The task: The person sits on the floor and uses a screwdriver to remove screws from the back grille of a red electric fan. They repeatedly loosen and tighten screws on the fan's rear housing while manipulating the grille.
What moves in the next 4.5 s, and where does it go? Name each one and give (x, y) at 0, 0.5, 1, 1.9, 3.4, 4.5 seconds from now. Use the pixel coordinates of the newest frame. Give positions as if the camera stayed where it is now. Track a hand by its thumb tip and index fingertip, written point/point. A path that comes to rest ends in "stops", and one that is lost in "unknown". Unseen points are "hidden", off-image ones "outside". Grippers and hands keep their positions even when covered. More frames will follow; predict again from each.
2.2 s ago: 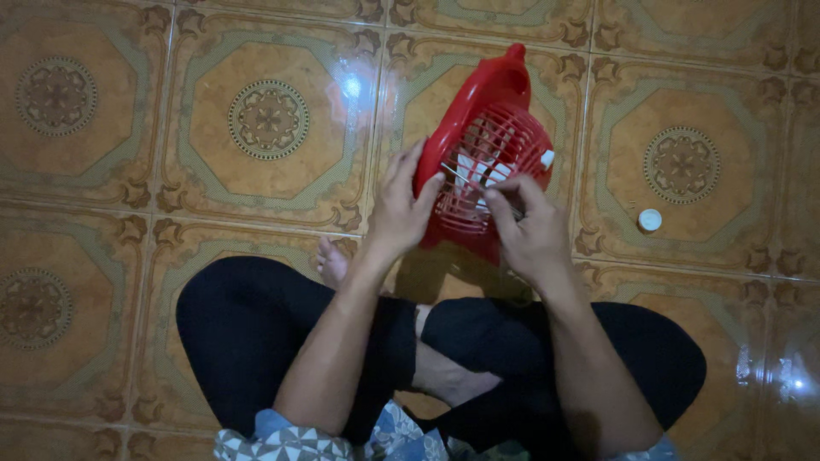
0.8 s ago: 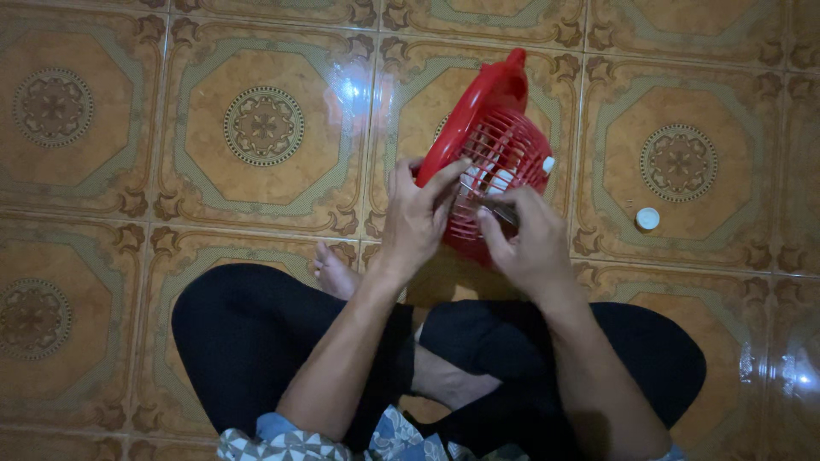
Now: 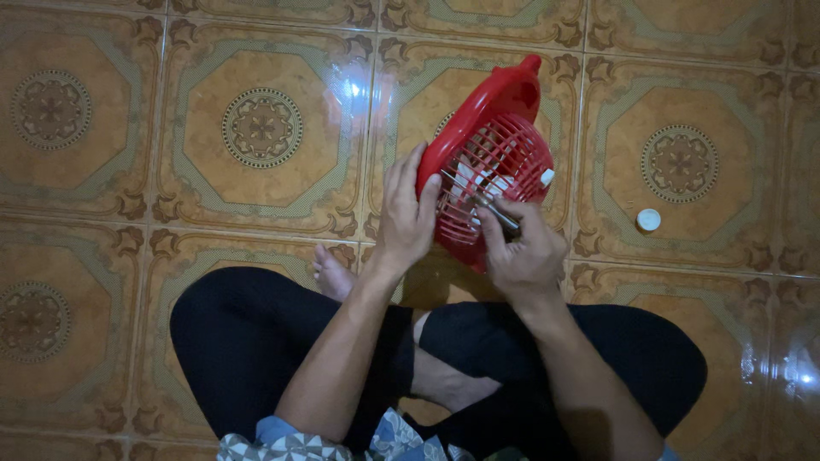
left hand: (435, 176)/(420, 143) (430, 175)/(419, 141) (433, 179)/(426, 158) (434, 184)/(432, 166) (430, 183)/(425, 166) (427, 182)/(422, 165)
right hand: (484, 210)/(500, 202) (476, 222)/(486, 214) (471, 224)/(482, 217) (471, 224)/(494, 206) (482, 217)/(493, 201) (484, 214)/(486, 193)

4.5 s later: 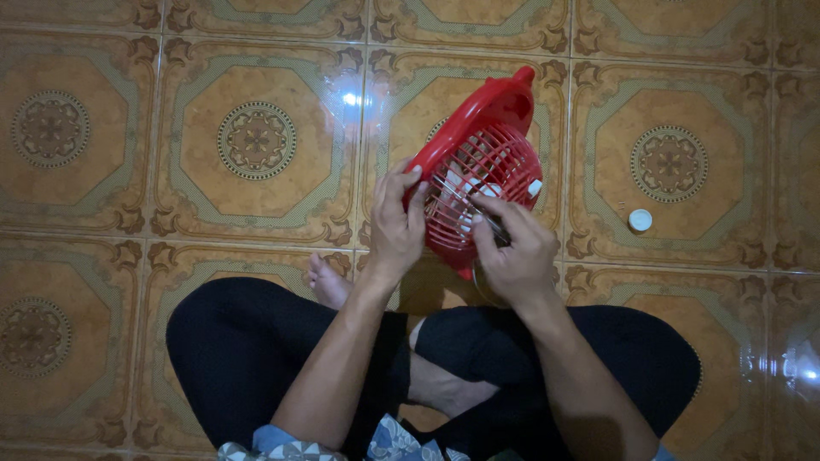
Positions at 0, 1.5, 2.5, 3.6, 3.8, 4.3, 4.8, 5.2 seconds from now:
red bird-shaped electric fan: (478, 170) (457, 147) (425, 151) (409, 143) (406, 141) (393, 136) (399, 133) (408, 137)
screwdriver: (473, 210) (541, 191) (555, 210) stops
left hand: (421, 186)/(415, 170) (426, 183)/(403, 152) (443, 215)/(438, 174) (440, 211)/(434, 173) (431, 204)/(420, 166) (398, 182)/(373, 147) (398, 184)/(369, 151) (417, 191)/(395, 159)
right hand: (478, 217)/(479, 196) (530, 197)/(544, 196) (488, 193)/(463, 180) (459, 204)/(463, 191) (472, 205)/(477, 194) (507, 209)/(519, 196) (479, 205)/(484, 194) (474, 205)/(478, 201)

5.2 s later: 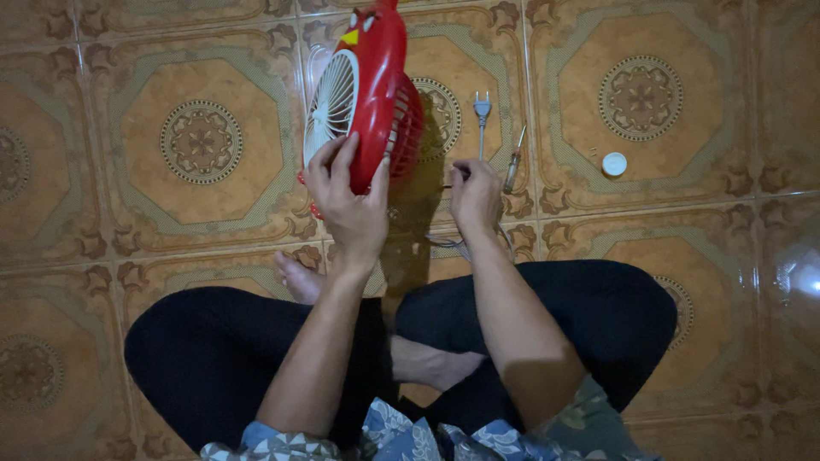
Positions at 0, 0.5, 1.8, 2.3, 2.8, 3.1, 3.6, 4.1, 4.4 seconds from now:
red bird-shaped electric fan: (363, 109) (361, 122) (416, 118) (435, 115) (439, 123) (437, 120) (423, 122) (461, 118) (459, 121)
screwdriver: (515, 161) (515, 161) (515, 161) (515, 161) (515, 161) (515, 161) (515, 161) (545, 148) (557, 140)
small screw: (452, 166) (489, 129) (594, 156) hidden hidden hidden hidden hidden hidden
left hand: (383, 165)/(353, 135) (425, 172)/(411, 141) (489, 184)/(479, 147) (480, 183)/(454, 138) (448, 196)/(411, 156) (438, 192)/(396, 154) (405, 174)/(364, 126) (443, 178)/(410, 128) (471, 199)/(449, 142)
right hand: (455, 170)/(459, 166) (491, 133)/(494, 130) (595, 160)/(607, 148) (512, 154)/(516, 133) (458, 158)/(492, 100) (460, 167)/(497, 100) (481, 144)/(490, 102) (527, 158)/(543, 150) (539, 146)/(549, 145)

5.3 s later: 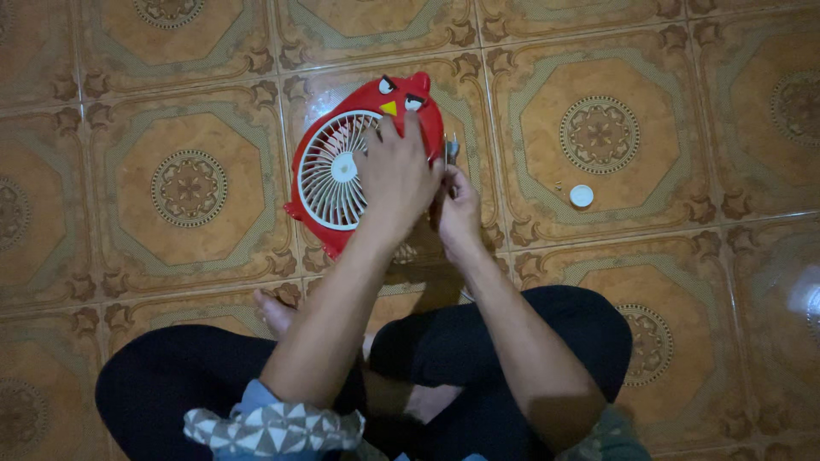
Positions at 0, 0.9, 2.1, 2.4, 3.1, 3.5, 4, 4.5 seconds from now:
red bird-shaped electric fan: (363, 164) (381, 152) (375, 172) (370, 173) (383, 179) (394, 187) (411, 197) (422, 194)
screwdriver: (447, 166) (429, 185) (337, 231) (339, 227) (332, 219) (308, 228) (274, 240) (272, 231)
left hand: (440, 167)/(405, 113) (383, 170)/(354, 130) (320, 196)/(318, 164) (330, 201)/(311, 163) (337, 199)/(317, 171) (338, 199)/(331, 176) (353, 214)/(346, 197) (368, 209)/(364, 192)
right hand: (436, 176)/(432, 172) (442, 195)/(440, 158) (375, 228)/(367, 209) (378, 223)/(374, 206) (390, 215)/(391, 204) (370, 224)/(378, 200) (348, 230)/(350, 211) (347, 215)/(356, 206)

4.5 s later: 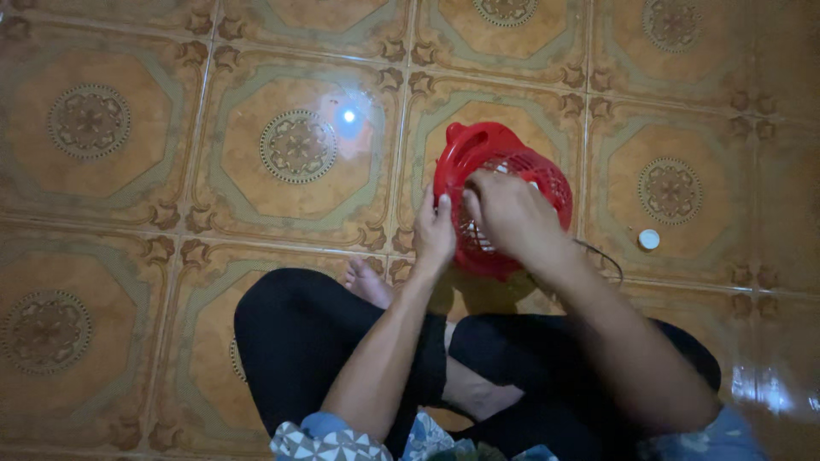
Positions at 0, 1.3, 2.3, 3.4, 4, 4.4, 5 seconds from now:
left hand: (444, 197)/(436, 180) (461, 202)/(441, 179) (452, 202)/(438, 174) stops
right hand: (466, 194)/(471, 188) (481, 194)/(490, 181) (473, 194)/(484, 181) (470, 205)/(476, 188) (470, 208)/(479, 179) (465, 209)/(465, 174) (465, 203)/(472, 172)

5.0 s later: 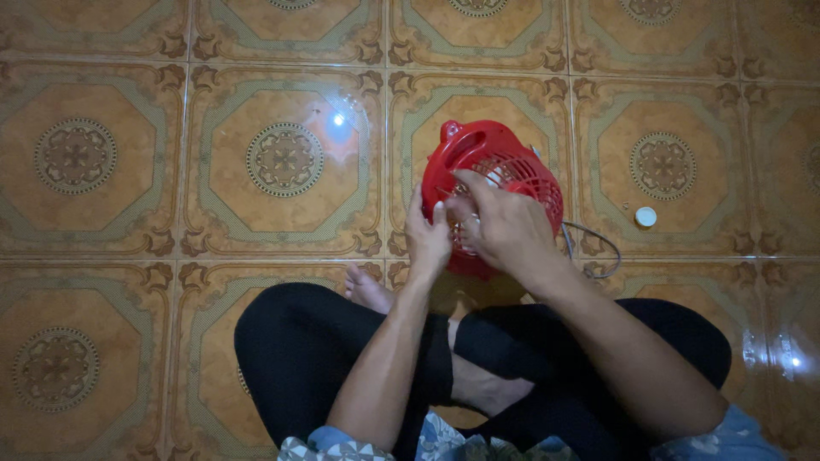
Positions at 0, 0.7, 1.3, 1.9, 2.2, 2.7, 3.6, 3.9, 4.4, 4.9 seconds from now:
right hand: (454, 207)/(459, 175) (460, 218)/(459, 174) (457, 201)/(459, 167) (454, 208)/(464, 170) (457, 216)/(462, 171) (447, 216)/(465, 174) (458, 204)/(458, 179) (450, 211)/(463, 178) (451, 210)/(459, 188) (466, 217)/(467, 195)

